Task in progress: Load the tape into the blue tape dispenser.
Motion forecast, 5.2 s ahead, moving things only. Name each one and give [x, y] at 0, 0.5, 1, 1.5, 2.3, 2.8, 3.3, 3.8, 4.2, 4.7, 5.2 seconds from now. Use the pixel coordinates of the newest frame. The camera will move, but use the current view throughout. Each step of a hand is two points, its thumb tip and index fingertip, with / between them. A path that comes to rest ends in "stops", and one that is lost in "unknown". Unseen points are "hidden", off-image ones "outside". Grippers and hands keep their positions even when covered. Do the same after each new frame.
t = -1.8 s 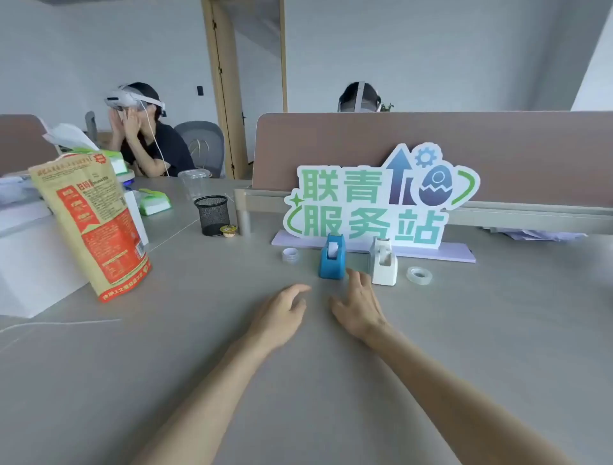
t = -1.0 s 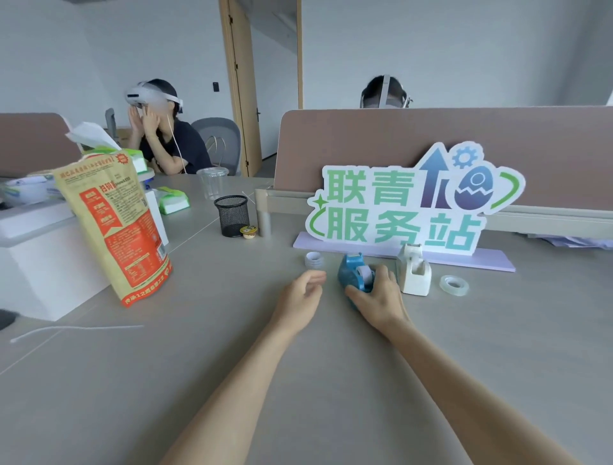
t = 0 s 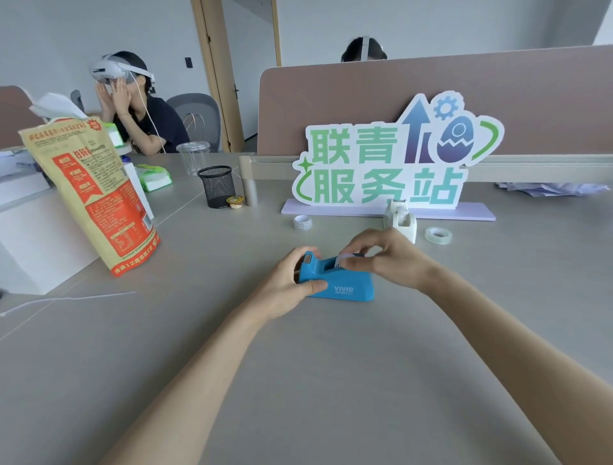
blue tape dispenser: [337, 282] [338, 277] [338, 276] [340, 256] stops
pale purple empty tape core: [347, 261] [346, 256] [359, 253] [343, 281] [340, 279] [329, 282] [328, 295] [336, 296] stops
tape roll with printed core: [303, 222] [303, 222] [303, 222] [303, 222] [303, 222] [303, 222] [303, 222] [303, 222] [303, 222] [297, 234] [305, 243]
small white plastic spindle: hidden hidden [361, 255] [342, 282] [340, 281] [350, 275] [363, 285] [361, 283] [361, 284] [360, 284] [369, 268]
left hand: [325, 283]/[323, 253] [326, 279]/[318, 245] [326, 278]/[319, 245] [324, 264]/[306, 225] [339, 277]/[345, 273] [324, 278]/[335, 270] [327, 289]/[337, 278] [313, 270]/[325, 273] [281, 230]/[288, 221] [300, 234]/[295, 237] [301, 243]/[303, 257]
right hand: [341, 262]/[339, 260] [342, 251]/[343, 254] [364, 246]/[366, 245] [347, 277]/[351, 280] [345, 283]/[343, 274] [346, 277]/[348, 278] [360, 286]/[361, 287] [358, 283]/[357, 270] [365, 265]/[360, 269] [361, 273]/[358, 270] [366, 267]/[361, 264]

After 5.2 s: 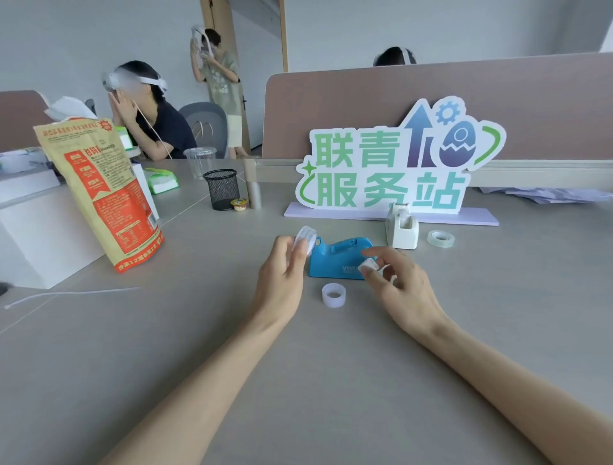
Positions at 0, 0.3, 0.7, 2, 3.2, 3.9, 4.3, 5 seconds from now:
tape roll with printed core: [306, 240] [326, 252] [338, 259] [347, 257] [348, 266] [348, 268] [349, 267] [352, 222]
small white plastic spindle: [369, 267] [357, 260] [350, 264] [352, 263] [352, 274] [352, 276] [350, 274] [354, 226]
left hand: [302, 240]/[304, 254] [309, 244]/[318, 262] [332, 260]/[334, 270] [343, 271]/[342, 265] [324, 247]/[340, 272] [331, 265]/[335, 272] [327, 262]/[328, 261] [328, 225]/[330, 223]
right hand: [366, 266]/[362, 262] [355, 269]/[358, 256] [354, 277]/[353, 261] [352, 269]/[355, 266] [349, 277]/[350, 265] [346, 279]/[349, 267] [348, 277]/[351, 266] [357, 222]/[353, 213]

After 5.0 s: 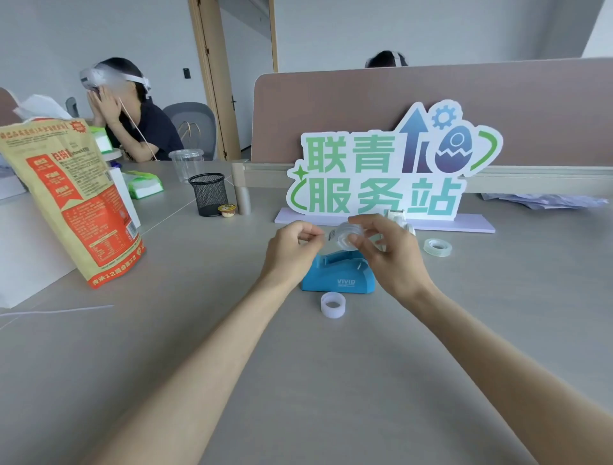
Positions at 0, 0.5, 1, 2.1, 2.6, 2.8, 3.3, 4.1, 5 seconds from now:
blue tape dispenser: [338, 274] [338, 274] [338, 274] [338, 274] [326, 268] [324, 269] [321, 272] [322, 277] [327, 279]
tape roll with printed core: [349, 236] [348, 244] [350, 251] [344, 255] stops
small white plastic spindle: [350, 238] [349, 246] [351, 253] hidden hidden hidden hidden hidden hidden
left hand: [321, 236]/[324, 234] [319, 245]/[315, 231] [318, 250]/[322, 240] [321, 248]/[314, 243] [299, 248]/[293, 240] [291, 245]/[286, 239] [284, 245]/[277, 242] [299, 255]/[292, 252] [280, 262]/[308, 249]
right hand: [353, 234]/[349, 223] [356, 242]/[346, 229] [358, 249]/[344, 237] [360, 258]/[344, 249] [339, 269]/[336, 240] [339, 269]/[337, 240] [338, 269]/[339, 239] [337, 268]/[341, 237] [337, 268]/[343, 234]

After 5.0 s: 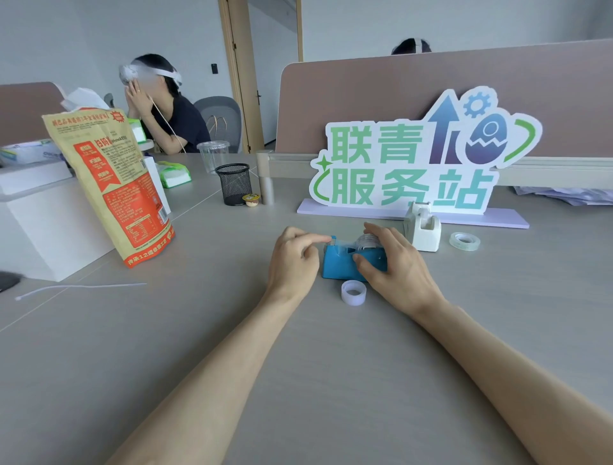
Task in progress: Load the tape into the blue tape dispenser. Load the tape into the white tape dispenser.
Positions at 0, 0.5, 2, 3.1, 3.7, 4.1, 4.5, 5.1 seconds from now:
blue tape dispenser: [350, 261] [351, 261] [355, 256] [339, 220] [340, 226] stops
pale purple empty tape core: [353, 292] [353, 292] [353, 292] [353, 292] [353, 292] [353, 292] [375, 290] [355, 259]
tape roll with printed core: [367, 243] [367, 242] [359, 244] [339, 209] [339, 214] stops
left hand: [302, 249]/[330, 237] [296, 253]/[324, 238] [335, 249]/[337, 242] [332, 232]/[326, 226] [332, 242]/[325, 239] [340, 257]/[334, 249] [383, 299]/[377, 282] [348, 261]/[348, 265]
right hand: [358, 256]/[366, 223] [358, 255]/[365, 223] [369, 280]/[359, 254] [344, 235]/[354, 235] [348, 244]/[362, 250] [389, 271]/[382, 261] [420, 297]/[409, 278] [438, 275]/[428, 262]

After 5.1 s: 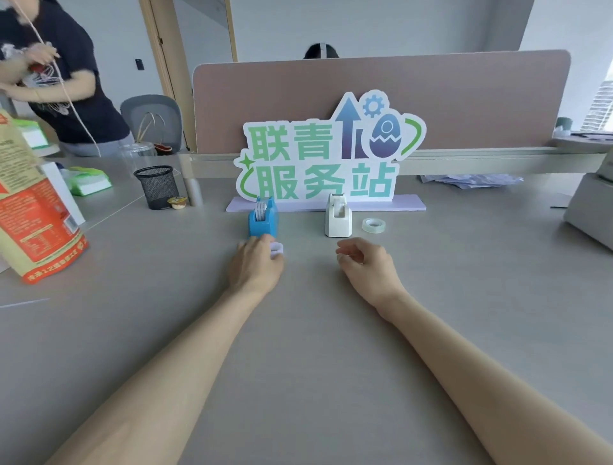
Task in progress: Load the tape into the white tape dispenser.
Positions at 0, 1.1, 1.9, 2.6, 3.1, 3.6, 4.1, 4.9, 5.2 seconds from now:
white tape dispenser: [338, 217] [338, 217] [343, 236] [339, 257] [332, 269] [336, 269] [340, 253] [343, 245] [343, 245]
pale purple empty tape core: [276, 249] [239, 225] stops
small white plastic spindle: hidden hidden hidden hidden hidden [346, 248] [373, 232] [362, 267] [372, 272]
thin translucent white tape roll: [339, 209] [339, 209] [347, 229] [347, 242] [346, 250] [345, 247] [372, 230] [364, 264] [365, 273]
left hand: [271, 252]/[271, 256] [310, 244]/[323, 229] [324, 266]/[353, 242] [327, 256]/[311, 227] [328, 258]/[327, 234] [333, 268]/[316, 231] [337, 261]/[318, 224] [355, 270]/[360, 259] [358, 269]/[359, 262]
right hand: [344, 256]/[338, 245] [362, 244]/[356, 233] [365, 250]/[355, 240] [351, 252]/[371, 263] [339, 246]/[331, 244] [359, 240]/[353, 243] [382, 227]/[378, 231] [365, 268]/[366, 268] [372, 262]/[373, 269]

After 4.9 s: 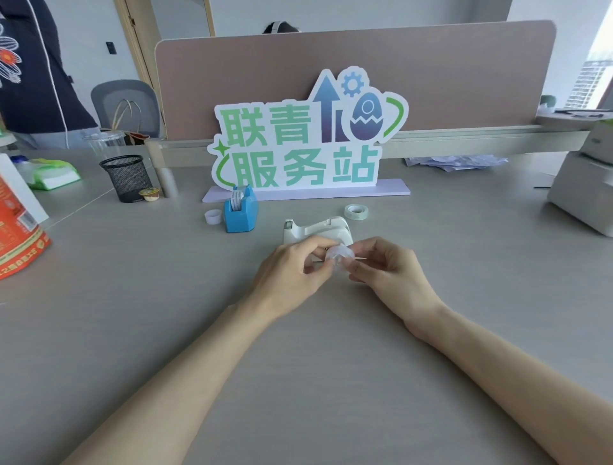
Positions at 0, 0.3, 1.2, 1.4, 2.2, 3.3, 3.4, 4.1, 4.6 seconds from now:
small white plastic spindle: [341, 257] [351, 262] [368, 259] [372, 259] [372, 259] [360, 247] stops
thin translucent white tape roll: [340, 254] [341, 264] [343, 281] stops
clear greenish tape roll: [356, 212] [356, 212] [356, 212] [356, 212] [375, 213] [370, 240] [368, 242] stops
left hand: [333, 260]/[339, 248] [336, 259]/[337, 251] [329, 244]/[334, 247] [336, 212]/[341, 214] [338, 221]/[346, 222] [372, 254]/[368, 236] [371, 253]/[366, 237] [372, 252]/[366, 240] [372, 255]/[362, 242]
right hand: [343, 258]/[344, 258] [350, 251]/[352, 258] [364, 250]/[362, 236] [372, 220]/[366, 210] [371, 214]/[374, 219] [380, 234]/[368, 249] [379, 235]/[364, 249] [380, 237]/[368, 252] [374, 239]/[365, 256]

